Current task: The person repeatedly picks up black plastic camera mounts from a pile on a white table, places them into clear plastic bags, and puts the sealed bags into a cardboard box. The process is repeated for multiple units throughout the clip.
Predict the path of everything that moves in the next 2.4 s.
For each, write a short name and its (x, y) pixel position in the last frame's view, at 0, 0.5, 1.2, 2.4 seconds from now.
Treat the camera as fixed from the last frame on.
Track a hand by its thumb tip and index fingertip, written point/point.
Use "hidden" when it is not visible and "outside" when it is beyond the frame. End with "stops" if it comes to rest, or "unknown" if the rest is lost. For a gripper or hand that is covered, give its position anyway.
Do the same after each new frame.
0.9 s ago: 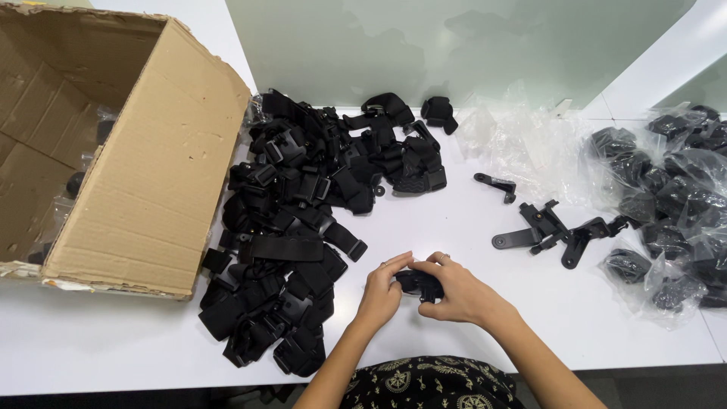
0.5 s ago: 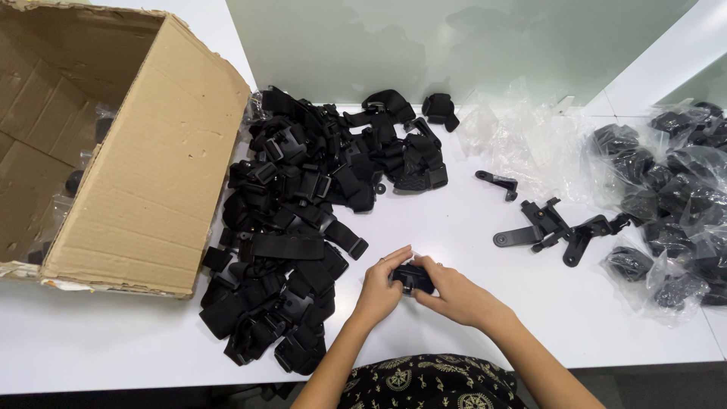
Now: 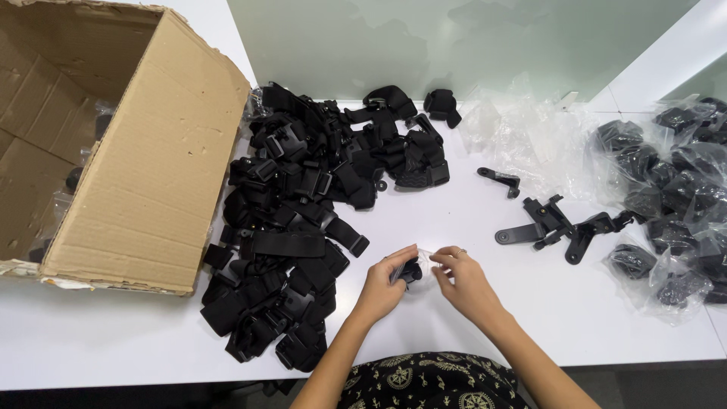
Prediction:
left hand: (398, 285)/(418, 254) (394, 265)/(386, 262) (384, 268)/(385, 263) (389, 270)/(386, 267)
right hand: (434, 269)/(430, 258) (447, 271)/(432, 256) (450, 273)/(445, 267) (438, 270)/(441, 267)

